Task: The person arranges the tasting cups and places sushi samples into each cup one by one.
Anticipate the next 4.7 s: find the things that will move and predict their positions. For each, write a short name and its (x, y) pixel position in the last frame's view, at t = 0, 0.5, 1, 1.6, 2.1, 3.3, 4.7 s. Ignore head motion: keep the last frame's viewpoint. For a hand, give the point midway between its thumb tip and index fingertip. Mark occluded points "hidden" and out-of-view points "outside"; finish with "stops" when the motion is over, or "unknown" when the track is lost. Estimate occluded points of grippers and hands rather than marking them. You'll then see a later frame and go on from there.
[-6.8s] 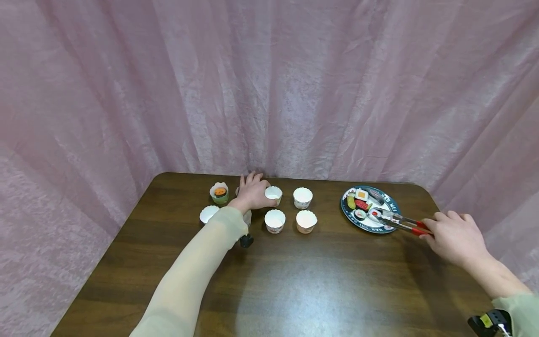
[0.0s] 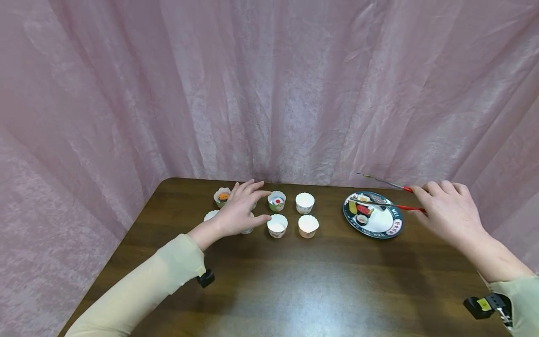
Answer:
metal tongs with red handles: (399, 197) (420, 210) (421, 214) (418, 214) (415, 213) (410, 213) (392, 195)
silver-gray fish nigiri: (378, 199) (378, 199) (378, 199) (378, 199) (378, 199) (377, 200) (352, 189)
left hand: (268, 204) (283, 210) (293, 200) (294, 197) (297, 198) (303, 200) (302, 202)
right hand: (408, 201) (431, 214) (433, 219) (428, 220) (422, 219) (416, 218) (403, 198)

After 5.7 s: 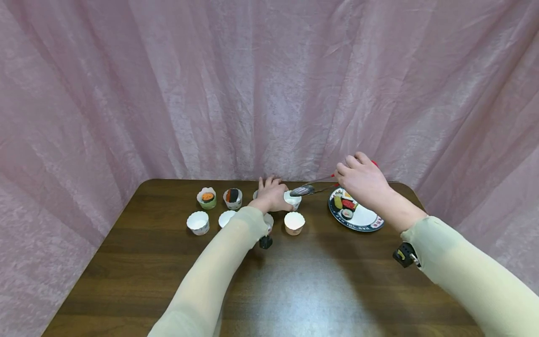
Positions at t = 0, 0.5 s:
metal tongs with red handles: (333, 181) (320, 180)
right hand: (341, 175) (322, 175)

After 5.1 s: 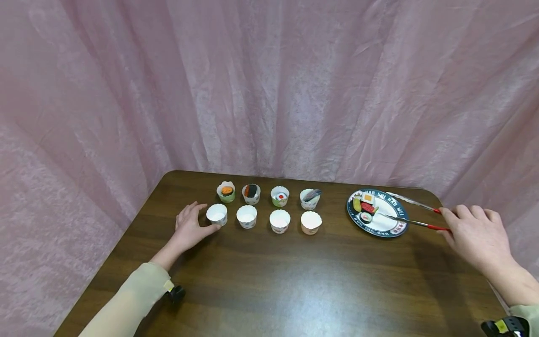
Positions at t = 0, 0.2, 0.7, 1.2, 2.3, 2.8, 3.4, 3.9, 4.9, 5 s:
metal tongs with red handles: (428, 217) (429, 218) (422, 216) (411, 215) (392, 230) (387, 228) (384, 228) stops
right hand: (439, 222) (438, 222) (431, 219) (416, 218) (391, 237) (383, 234) stops

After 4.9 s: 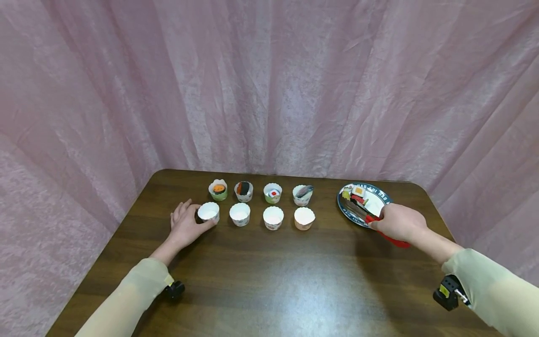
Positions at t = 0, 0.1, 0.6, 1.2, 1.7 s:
metal tongs with red handles: (373, 221) (373, 221) (378, 215) (367, 190) (302, 183)
yellow-green topped nigiri: (346, 195) (346, 195) (345, 192) (327, 178) (262, 182)
right hand: (373, 228) (374, 228) (385, 225) (378, 194) (312, 183)

